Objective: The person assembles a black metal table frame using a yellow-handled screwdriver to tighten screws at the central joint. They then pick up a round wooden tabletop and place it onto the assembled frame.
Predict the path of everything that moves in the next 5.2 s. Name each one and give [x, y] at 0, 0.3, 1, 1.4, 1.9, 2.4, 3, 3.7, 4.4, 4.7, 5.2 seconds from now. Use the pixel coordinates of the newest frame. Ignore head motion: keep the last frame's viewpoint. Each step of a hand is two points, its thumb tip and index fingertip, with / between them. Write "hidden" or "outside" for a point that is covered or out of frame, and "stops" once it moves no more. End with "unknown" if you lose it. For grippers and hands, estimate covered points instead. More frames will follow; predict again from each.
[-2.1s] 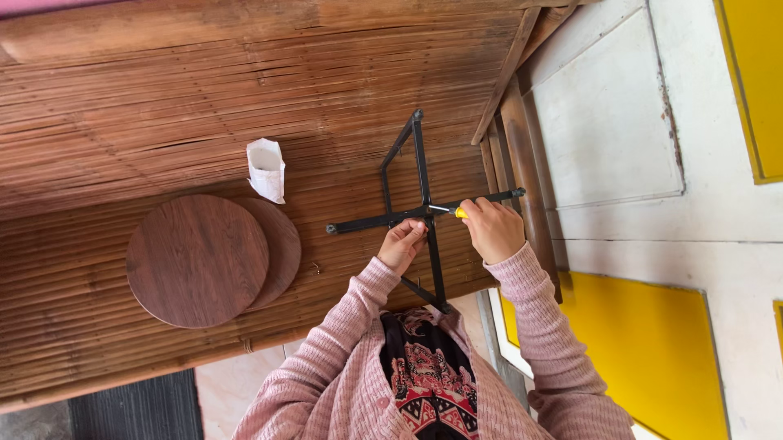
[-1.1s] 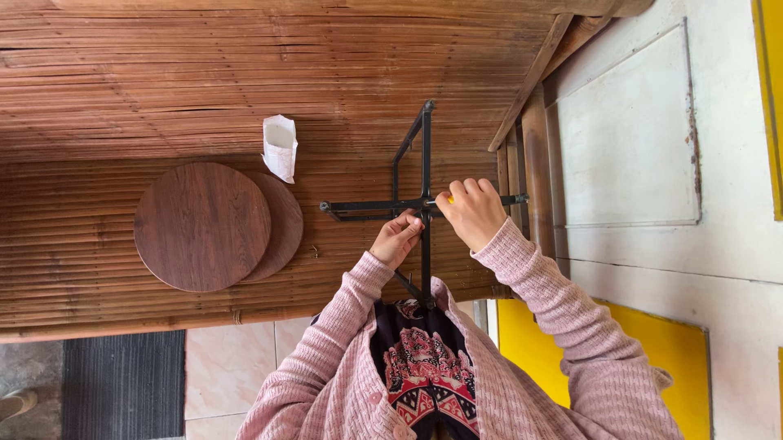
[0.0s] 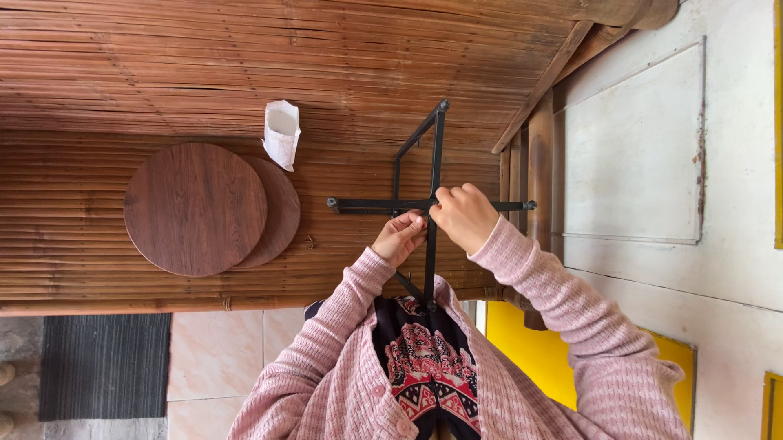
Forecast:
left hand: [419, 219]/[419, 223] [419, 223]/[420, 227] [415, 223]/[420, 223] [413, 217]/[418, 220] [420, 208]/[422, 207] [424, 208]/[426, 208] stops
right hand: [448, 214]/[449, 213] [450, 206]/[449, 204] [444, 207]/[447, 209] [452, 206]/[451, 205] [450, 206]/[448, 203] [447, 205]/[448, 204] [448, 206]/[447, 203] [456, 203]/[449, 197] [445, 199]/[445, 198] stops

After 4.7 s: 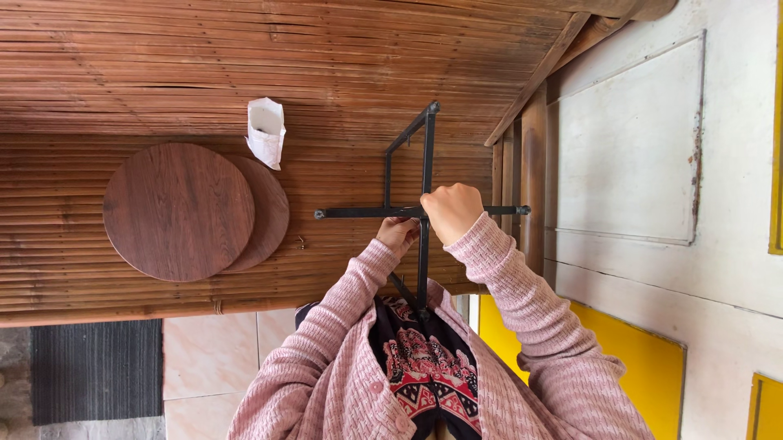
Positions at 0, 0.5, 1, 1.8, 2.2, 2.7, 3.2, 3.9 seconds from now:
right hand: [435, 209]/[437, 211] [436, 209]/[437, 210] [440, 212]/[442, 212] [442, 220]/[448, 222] [440, 221]/[452, 222] [437, 225]/[442, 230] [439, 223]/[436, 216] [436, 218]/[435, 213]

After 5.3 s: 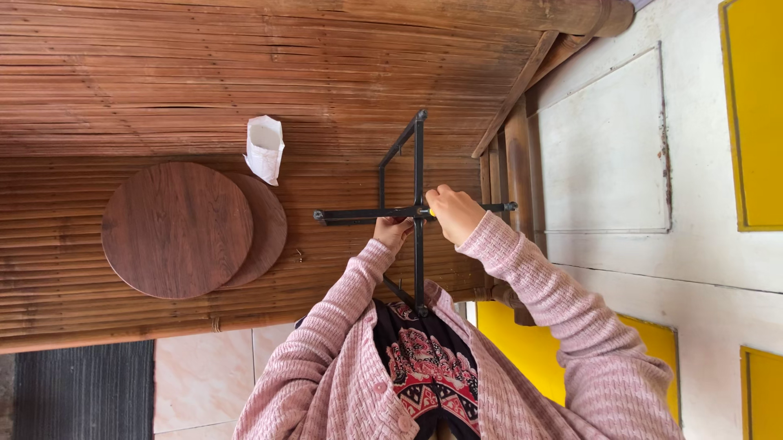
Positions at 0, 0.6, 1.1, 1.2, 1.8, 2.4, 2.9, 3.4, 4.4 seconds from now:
right hand: [444, 213]/[440, 204] [444, 212]/[433, 201] [435, 212]/[441, 211] [437, 209]/[444, 206] [426, 210]/[432, 208] [437, 214]/[429, 209] [435, 212]/[444, 203] [434, 211]/[439, 204] [426, 207]/[436, 203]

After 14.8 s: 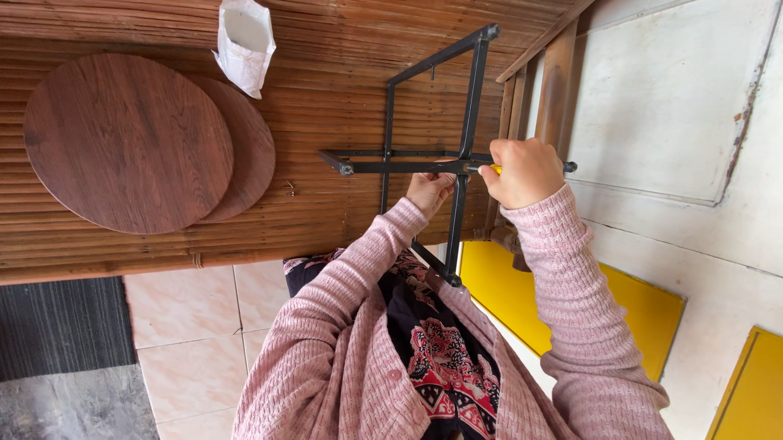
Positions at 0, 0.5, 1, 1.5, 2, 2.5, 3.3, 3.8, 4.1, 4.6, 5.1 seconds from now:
right hand: [483, 168]/[500, 169] [484, 168]/[501, 167] [483, 164]/[501, 172] [487, 177]/[494, 171] [486, 173]/[490, 171] [494, 181]/[497, 176] [499, 175]/[496, 172] [503, 182]/[500, 168] [492, 172]/[499, 174] [499, 178]/[500, 176] [503, 180]/[502, 175]

